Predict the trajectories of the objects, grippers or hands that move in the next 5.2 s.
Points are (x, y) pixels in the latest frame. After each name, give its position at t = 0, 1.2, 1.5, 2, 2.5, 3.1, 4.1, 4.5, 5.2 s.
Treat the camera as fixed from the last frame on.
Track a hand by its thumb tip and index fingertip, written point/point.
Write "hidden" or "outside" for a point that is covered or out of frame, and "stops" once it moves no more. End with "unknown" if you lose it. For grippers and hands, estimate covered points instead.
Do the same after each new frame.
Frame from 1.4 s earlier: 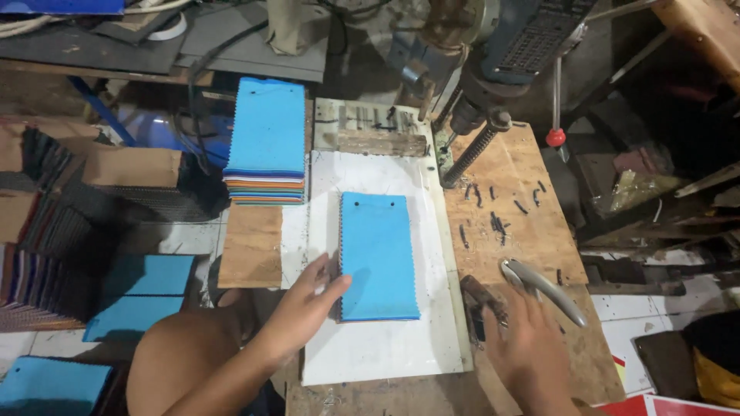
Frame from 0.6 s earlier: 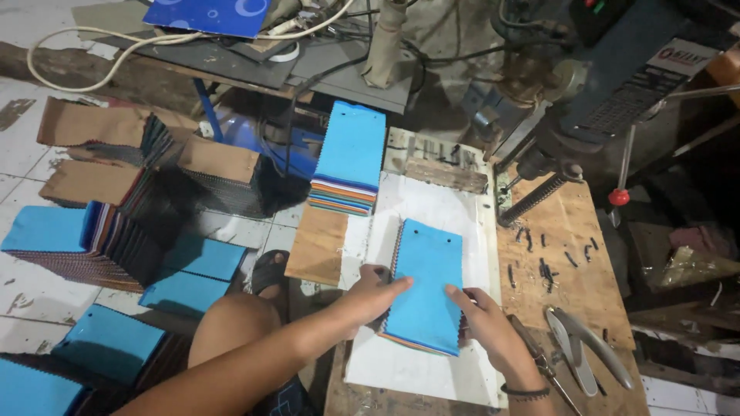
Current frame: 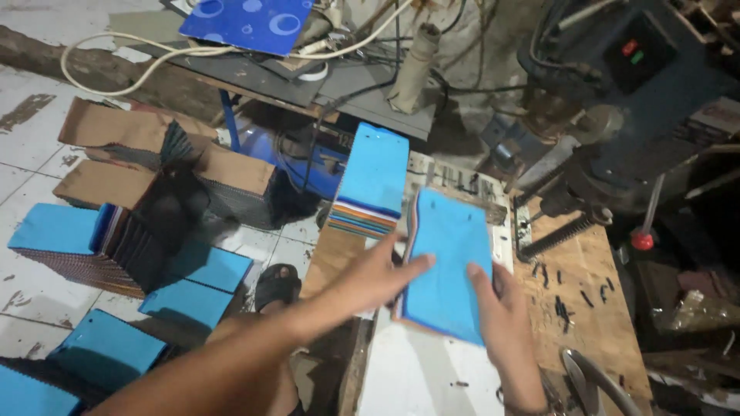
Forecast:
blue-topped fabric swatch stack with two holes: (446, 266) (384, 156) (385, 159) (376, 151) stops
tan-topped fabric swatch stack: (235, 170) (235, 170) (235, 170) (235, 170) (228, 171) (233, 170) (227, 168) (219, 152) (438, 338)
left hand: (433, 257)/(410, 241) (365, 144)/(353, 149) (353, 145)/(342, 157) (238, 206)/(241, 220) (214, 187)/(209, 183) (225, 181)/(219, 178) (228, 172)/(253, 187) (208, 180)/(198, 167) (426, 401)/(413, 391)
right hand: (473, 265)/(469, 258) (397, 150)/(417, 158) (401, 160)/(422, 165) (289, 204)/(280, 194) (255, 180)/(263, 178) (252, 165)/(268, 175) (239, 160)/(251, 162) (219, 137)/(233, 134) (465, 270)/(455, 273)

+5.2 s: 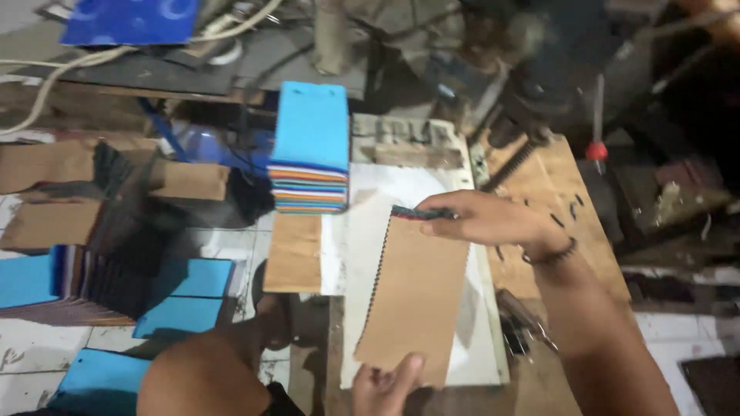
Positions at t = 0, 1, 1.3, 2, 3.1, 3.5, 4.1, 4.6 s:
tan-topped fabric swatch stack: (414, 296) (411, 257) (410, 256) (411, 260) (421, 273) (410, 290) (399, 287) (389, 282)
gray plier stapler: hidden (573, 302) (573, 302) (573, 302) (566, 305) (416, 284) (382, 277) (388, 273)
left hand: (414, 358)/(404, 350) (391, 323)/(392, 294) (388, 323)/(389, 296) (397, 332)/(397, 311) (375, 229)/(379, 229) (364, 272)/(362, 261) (362, 274)/(365, 255) (347, 266)/(351, 259)
right hand: (419, 224)/(414, 229) (438, 306)/(434, 282) (427, 282)/(443, 294) (456, 313)/(460, 309) (559, 298)/(571, 279) (420, 298)/(407, 270) (392, 297)/(382, 266) (396, 289)/(384, 262)

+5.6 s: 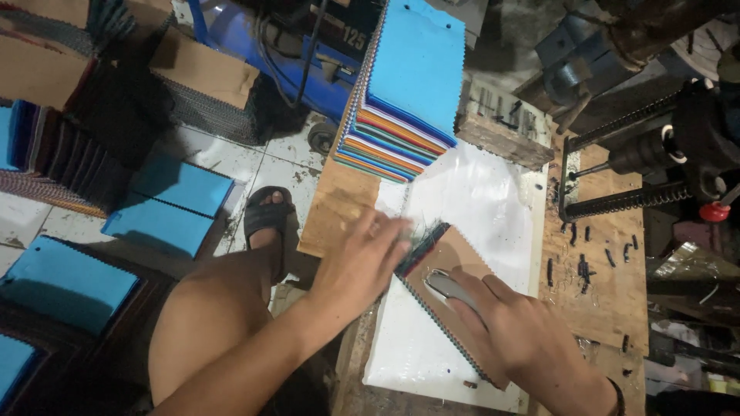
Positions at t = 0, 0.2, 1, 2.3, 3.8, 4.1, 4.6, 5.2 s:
tan-topped fabric swatch stack: (458, 300) (460, 299) (465, 290) (475, 290) (466, 301) (466, 301) (465, 298) (461, 294)
gray plier stapler: (458, 295) (458, 293) (451, 288) (456, 289) (441, 274) (445, 274) (462, 294) (452, 289)
left hand: (407, 247)/(413, 221) (417, 269)/(416, 253) (418, 267)/(417, 264) (416, 263)/(411, 260) (400, 252)/(421, 238) (392, 247)/(410, 243) (418, 273)/(419, 252) (419, 269)/(420, 253)
right hand: (452, 308)/(447, 272) (449, 308)/(447, 275) (443, 302)/(446, 272) (453, 299)/(446, 270) (435, 285)/(442, 259) (442, 286)/(447, 258) (454, 306)/(453, 275) (443, 304)/(448, 272)

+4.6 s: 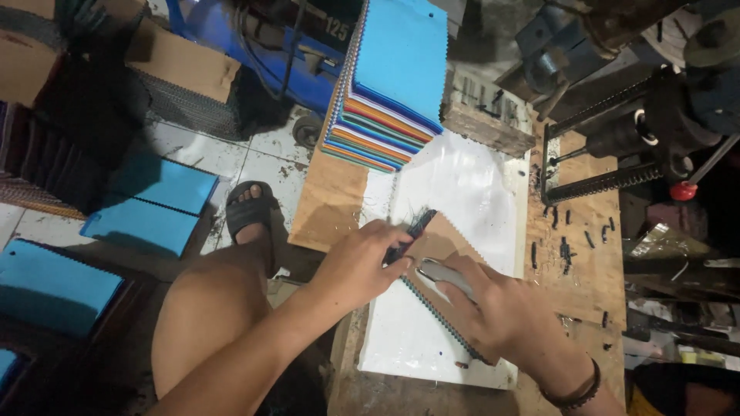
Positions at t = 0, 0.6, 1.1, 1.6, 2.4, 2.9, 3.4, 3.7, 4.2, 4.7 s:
tan-topped fabric swatch stack: (454, 283) (450, 280) (455, 267) (472, 270) (472, 276) (495, 273) (475, 271) (476, 271) (475, 263) (459, 267)
gray plier stapler: (451, 280) (442, 276) (435, 274) (440, 278) (590, 335) (595, 352) stops
left hand: (408, 262)/(408, 242) (409, 258)/(409, 242) (409, 257)/(408, 250) (410, 256)/(409, 247) (402, 245)/(422, 235) (470, 340)/(470, 298) (443, 347)/(447, 317) (435, 339)/(444, 315) (448, 344)/(453, 323) (158, 165)/(149, 151)
right hand: (444, 292)/(442, 262) (433, 290)/(438, 259) (434, 276)/(425, 256) (438, 289)/(434, 262) (594, 315)/(594, 292) (541, 341)/(546, 314) (494, 344)/(497, 319) (491, 345)/(497, 328) (473, 340)/(471, 329) (390, 312)/(383, 295)

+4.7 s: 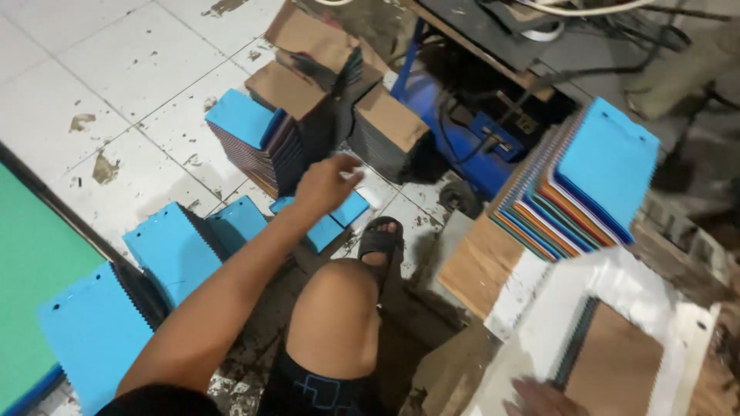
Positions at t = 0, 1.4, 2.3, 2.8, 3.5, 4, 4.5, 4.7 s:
blue-topped fabric swatch stack without holes: (346, 206) (339, 197) (425, 204) (660, 351) (619, 390) (610, 386) (617, 390) (615, 392)
left hand: (363, 180)/(361, 168) (317, 187)/(315, 187) (441, 211)/(439, 158) (572, 381)/(558, 311) outside/(603, 410) (591, 412)/(538, 377) outside/(551, 399) outside/(548, 403)
right hand: (497, 388)/(499, 366) (342, 165)/(340, 163) (458, 195)/(457, 169) outside (643, 324)/(635, 317) (658, 344)/(655, 315) (666, 345)/(657, 317) (664, 347)/(655, 318)

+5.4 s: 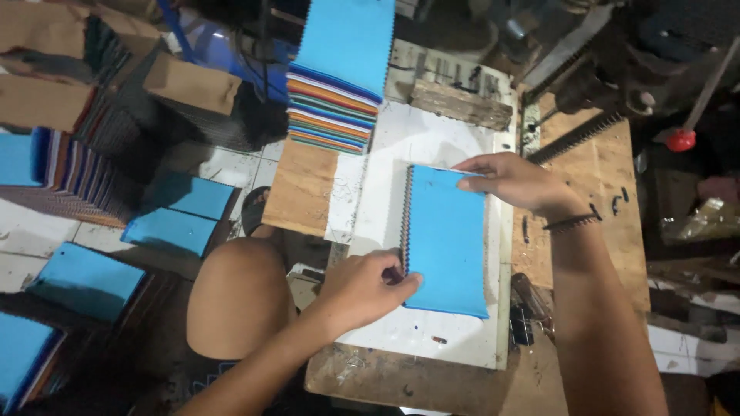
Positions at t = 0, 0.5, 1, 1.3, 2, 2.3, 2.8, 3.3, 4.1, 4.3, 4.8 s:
blue-topped fabric swatch stack without holes: (446, 240) (443, 241) (443, 240) (447, 241) (444, 233) (458, 235) stops
left hand: (423, 278)/(398, 283) (416, 278)/(388, 296) (416, 279)/(387, 297) (420, 280)/(393, 291) (424, 300)/(413, 264) (417, 312)/(419, 289) (424, 294)/(425, 290) (427, 296)/(425, 294) (430, 288)/(420, 286) (429, 281)/(421, 286) (414, 314)/(421, 286)
right hand: (459, 182)/(457, 169) (461, 185)/(453, 175) (456, 185)/(449, 176) (458, 183)/(457, 170) (464, 178)/(466, 166) (485, 229)/(490, 221) (494, 316)/(490, 303) (487, 307)/(492, 294) (492, 302)/(493, 290) (496, 300)/(496, 289) (495, 326)/(499, 299)

